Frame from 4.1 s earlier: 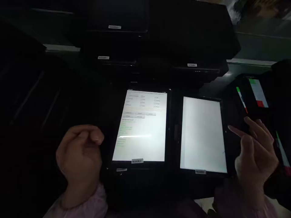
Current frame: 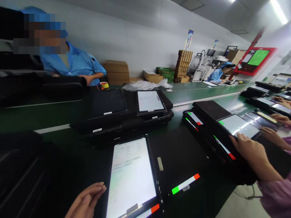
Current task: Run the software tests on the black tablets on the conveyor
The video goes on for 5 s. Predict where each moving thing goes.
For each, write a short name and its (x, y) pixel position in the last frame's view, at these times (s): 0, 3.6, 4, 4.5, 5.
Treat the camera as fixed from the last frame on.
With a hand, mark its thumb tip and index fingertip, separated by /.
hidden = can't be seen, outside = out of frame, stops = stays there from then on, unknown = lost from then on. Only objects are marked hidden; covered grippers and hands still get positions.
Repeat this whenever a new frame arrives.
black tablet with top label: (239, 127) (172, 156) stops
black foam tray: (170, 163) (170, 163) (162, 168) (161, 165) (137, 167)
right hand: (233, 134)/(236, 139) (185, 163)/(178, 167) (174, 152)/(170, 148) (172, 151)/(168, 148) (146, 206)/(139, 217)

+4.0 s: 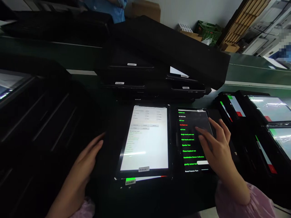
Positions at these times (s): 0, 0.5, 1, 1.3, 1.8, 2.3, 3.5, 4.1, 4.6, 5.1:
black foam tray: (173, 140) (176, 140) (157, 138) stops
left hand: (102, 138)/(104, 133) (105, 136)/(108, 138) (101, 145)/(106, 138) (93, 152)/(96, 148) (88, 154)/(82, 175) (93, 159)/(63, 196) (97, 158)/(68, 190) (99, 158)/(67, 190) (100, 157)/(70, 187) (99, 159)/(69, 187)
right hand: (199, 137)/(194, 130) (197, 135)/(191, 128) (157, 173)/(149, 178) (159, 166)/(152, 166) (155, 168)/(147, 168) (157, 164)/(151, 164) (154, 157)/(149, 151) (151, 158)/(147, 146) (162, 156)/(158, 145) (157, 158)/(154, 144)

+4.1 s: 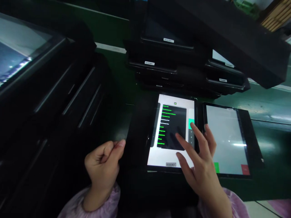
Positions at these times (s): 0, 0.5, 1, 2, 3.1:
right hand: (178, 151)/(175, 138) (191, 151)/(187, 139) (185, 152)/(183, 137) (186, 118)/(185, 107) (185, 125)/(179, 115)

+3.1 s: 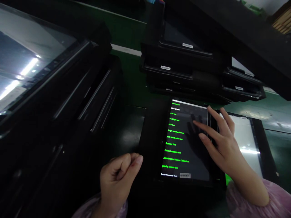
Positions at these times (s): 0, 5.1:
right hand: (201, 134)/(193, 123) (228, 144)/(212, 135)

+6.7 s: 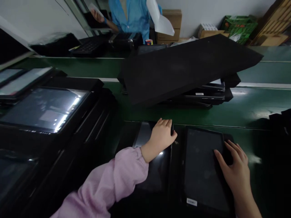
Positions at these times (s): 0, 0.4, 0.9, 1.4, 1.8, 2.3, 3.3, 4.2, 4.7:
empty black foam tray: (189, 67) (189, 67) (183, 58) (181, 61) stops
left hand: (173, 129)/(173, 121) (172, 120)/(173, 115) (119, 76)/(124, 80) (124, 144)/(128, 136) (136, 139)/(131, 122) (137, 139)/(131, 122) (138, 145)/(128, 129) (139, 151)/(132, 132) (139, 150)/(133, 133)
right hand: (215, 149)/(221, 141) (217, 150)/(220, 142) (225, 150)/(225, 142) (226, 155)/(224, 151) (225, 142)/(223, 141) (194, 161)/(189, 152) (225, 163)/(219, 157) (189, 159)/(184, 150) (195, 157)/(190, 150)

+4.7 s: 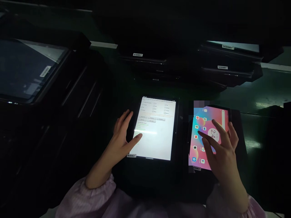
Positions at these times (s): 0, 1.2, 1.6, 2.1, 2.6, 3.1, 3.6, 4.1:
left hand: (141, 131)/(133, 112) (142, 129)/(133, 111) (142, 128)/(133, 111) (142, 128)/(132, 110) (142, 128)/(133, 110) (141, 128)/(133, 110) (138, 127)/(134, 111) (111, 125)/(116, 114)
right hand: (203, 140)/(198, 134) (222, 140)/(217, 133) (230, 149)/(219, 147) (231, 149)/(221, 146) (230, 146)/(221, 138) (230, 149)/(221, 139) (207, 153)/(199, 147) (159, 158)/(153, 156)

